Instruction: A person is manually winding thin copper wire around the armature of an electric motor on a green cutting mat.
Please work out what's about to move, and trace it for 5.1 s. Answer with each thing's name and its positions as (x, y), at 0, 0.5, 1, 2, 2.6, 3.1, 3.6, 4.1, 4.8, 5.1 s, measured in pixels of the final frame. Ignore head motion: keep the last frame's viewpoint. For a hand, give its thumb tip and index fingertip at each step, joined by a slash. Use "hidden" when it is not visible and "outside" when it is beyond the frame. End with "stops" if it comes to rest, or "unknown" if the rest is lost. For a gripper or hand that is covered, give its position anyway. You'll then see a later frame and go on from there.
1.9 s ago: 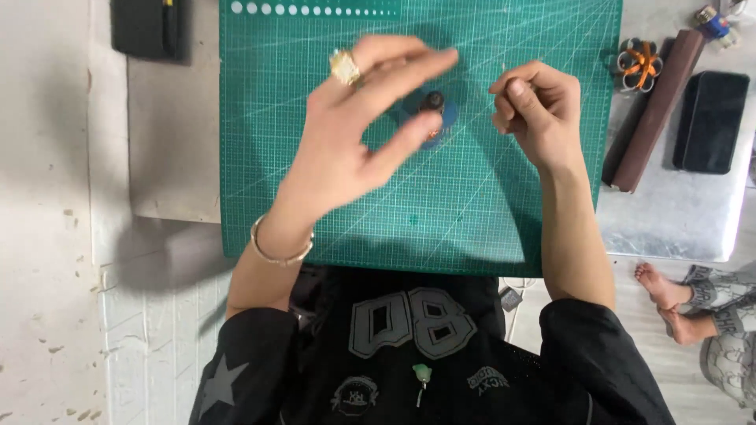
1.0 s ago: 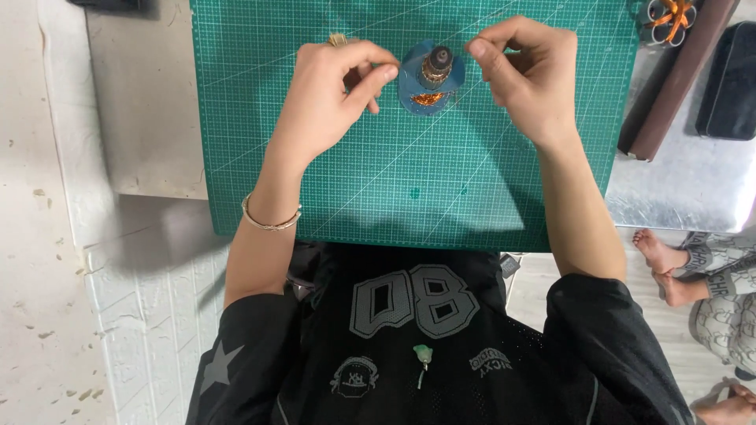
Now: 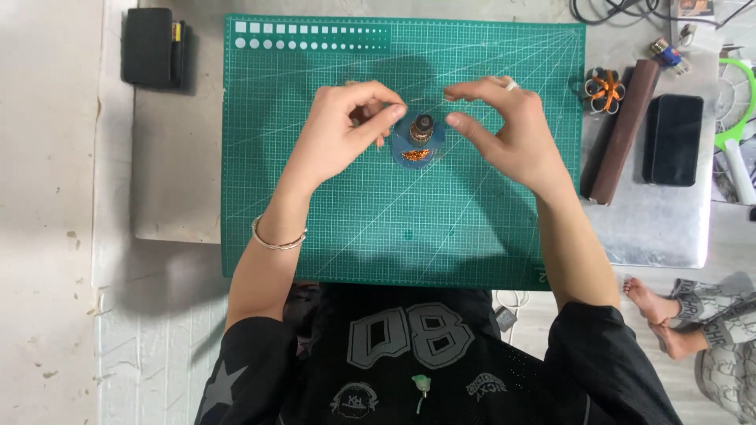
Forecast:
thin copper wire: (423, 104) (430, 89) (461, 90) (447, 83) (435, 100) (398, 74) (454, 75) (463, 100) (453, 87) (446, 70)
left hand: (399, 112)/(408, 110) (403, 97)/(409, 97) (356, 70)/(366, 75) (441, 82)/(439, 85) (430, 90)/(426, 97) (342, 68)/(341, 72) (383, 80)/(384, 52) (453, 102)/(452, 100) (393, 107)/(399, 104) (322, 81)/(329, 80)
right hand: (450, 114)/(445, 96) (454, 90)/(448, 92) (502, 65)/(497, 70) (453, 89)/(449, 93) (443, 101)/(441, 107) (460, 88)/(455, 96) (483, 81)/(479, 86) (471, 95)/(471, 100) (545, 76)/(541, 71) (626, 40)/(625, 37)

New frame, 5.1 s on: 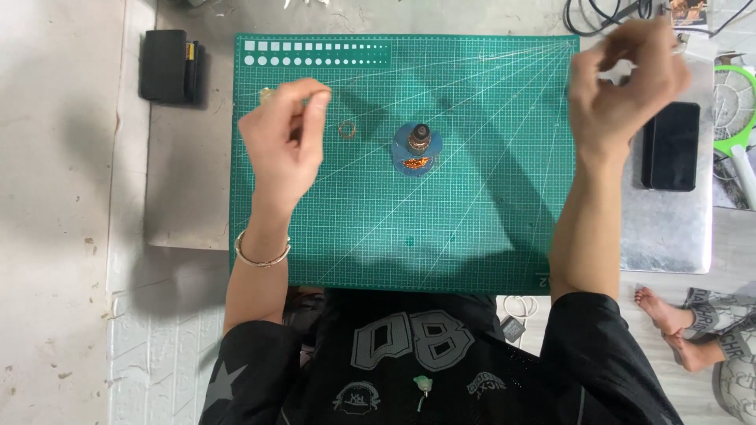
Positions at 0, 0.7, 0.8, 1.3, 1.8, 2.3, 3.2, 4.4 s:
thin copper wire: (437, 80) (424, 131) (425, 139) (467, 137) (425, 194) (415, 202) (424, 191) (400, 146)
left hand: (320, 93)/(327, 92) (417, 131)/(422, 129) (413, 138)/(417, 135) (296, 120)/(304, 124) (417, 195)/(422, 193) (389, 195)/(389, 201) (415, 196)/(419, 192) (389, 146)/(385, 154)
right hand: (611, 49)/(609, 46) (432, 138)/(421, 141) (439, 135)/(427, 144) (495, 123)/(487, 133) (434, 194)/(425, 193) (443, 191)/(437, 193) (434, 190)/(424, 191) (449, 155)/(447, 122)

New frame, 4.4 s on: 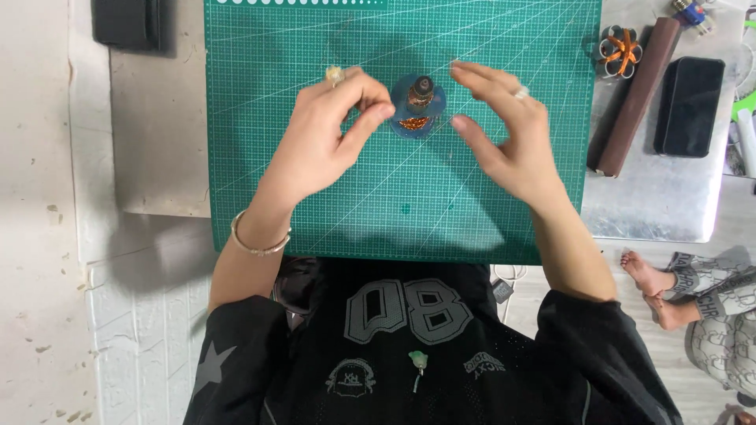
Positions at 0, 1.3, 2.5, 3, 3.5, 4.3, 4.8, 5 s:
electric motor armature: (421, 93) (421, 93) (421, 93) (420, 96) (420, 107) (423, 98) (454, 96) (454, 105)
thin copper wire: (402, 106) (408, 84) (407, 84) hidden hidden hidden hidden hidden
blue wire spool: (417, 111) (417, 111) (417, 111) (410, 121) (405, 118) (401, 117) (406, 118) (409, 116)
left hand: (388, 105)/(384, 116) (391, 91)/(401, 86) (400, 94)/(407, 90) (392, 96)/(399, 100) (416, 138)/(420, 92) (420, 138)/(422, 88) (403, 103)/(402, 64) (405, 98)/(411, 86)
right hand: (456, 117)/(455, 78) (441, 90)/(434, 78) (414, 112)/(434, 99) (409, 118)/(427, 100) (408, 126)/(421, 104) (420, 97)/(428, 92) (449, 99)/(462, 96) (448, 111)/(459, 110)

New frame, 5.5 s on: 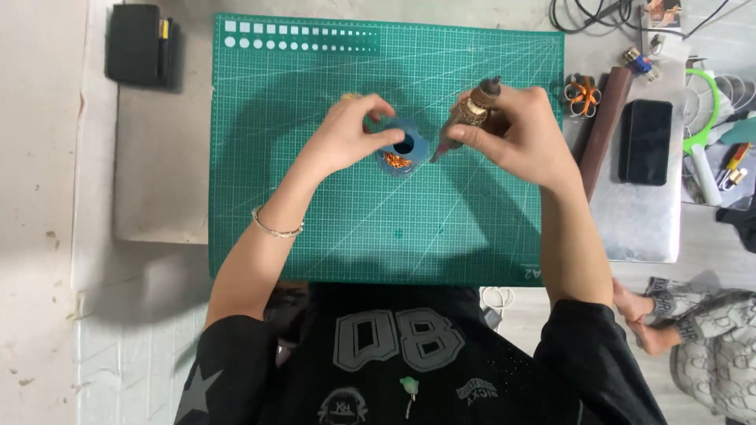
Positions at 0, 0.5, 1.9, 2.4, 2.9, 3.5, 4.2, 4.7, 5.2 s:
electric motor armature: (469, 116) (480, 71) (485, 26) (493, 31) (496, 31) (488, 24) (487, 29) stops
left hand: (394, 134)/(391, 117) (464, 112)/(476, 11) (478, 66)/outside (476, 76)/outside (471, 65)/outside (472, 56)/outside (476, 50)/outside (482, 44)/outside (482, 46)/outside
right hand: (439, 134)/(447, 117) (466, 98)/(458, 75) (548, 1)/outside (544, 4)/(560, 9) outside/(582, 6) (552, 12)/outside (515, 25)/(528, 22) (513, 31)/(529, 32) (518, 28)/(525, 33)

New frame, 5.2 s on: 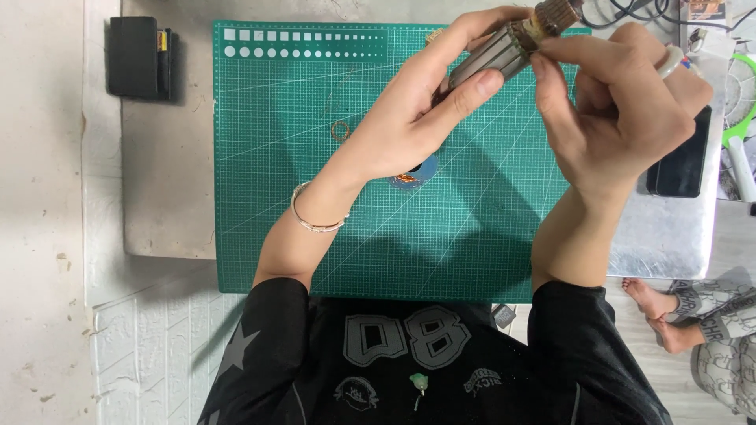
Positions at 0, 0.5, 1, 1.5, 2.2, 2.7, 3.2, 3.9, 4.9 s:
electric motor armature: (501, 54) (503, 74) (506, 70) (500, 65) (494, 53) (497, 53) (498, 52) (493, 51) (482, 35)
thin copper wire: hidden hidden hidden hidden (519, 78) (524, 71) (534, 68) (514, 66) (495, 52)
left hand: (496, 76)/(527, 14) (495, 111)/(535, 27) (495, 92)/(538, 35) (498, 79)/(532, 30) (492, 71)/(527, 13) (494, 69)/(530, 17) (493, 70)/(531, 19) (488, 70)/(519, 11) (479, 56)/outside
right hand: (540, 46)/(548, 49) (540, 63)/(551, 62) (532, 68)/(543, 66) (534, 67)/(543, 66) (528, 79)/(528, 68) (534, 73)/(537, 67) (547, 78)/(547, 67) (539, 85)/(530, 66) (520, 83)/(511, 51)

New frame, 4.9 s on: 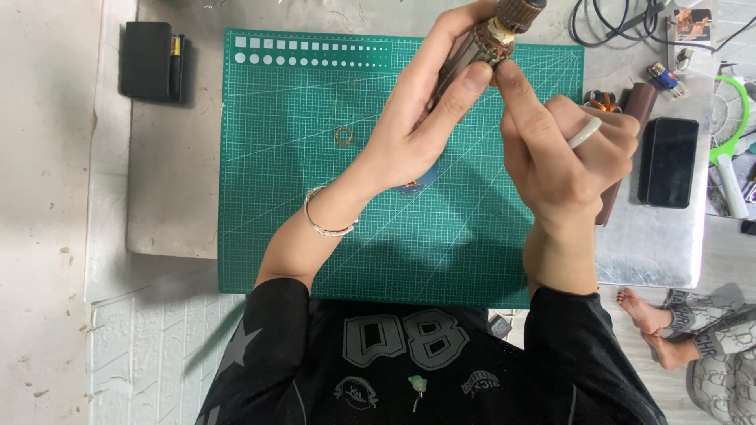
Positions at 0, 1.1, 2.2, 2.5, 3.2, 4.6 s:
electric motor armature: (484, 50) (466, 49) (454, 52) (454, 52) (460, 57) (508, 102)
left hand: (482, 68)/(504, 7) (475, 58)/(491, 19) (450, 45)/(478, 19) (453, 43)/(484, 15) (458, 45)/(485, 37) (517, 129)/(529, 86)
right hand: (518, 94)/(510, 66) (491, 90)/(485, 76) (448, 134)/(440, 113) (451, 133)/(438, 113) (438, 116)/(439, 120) (540, 120)/(570, 40)

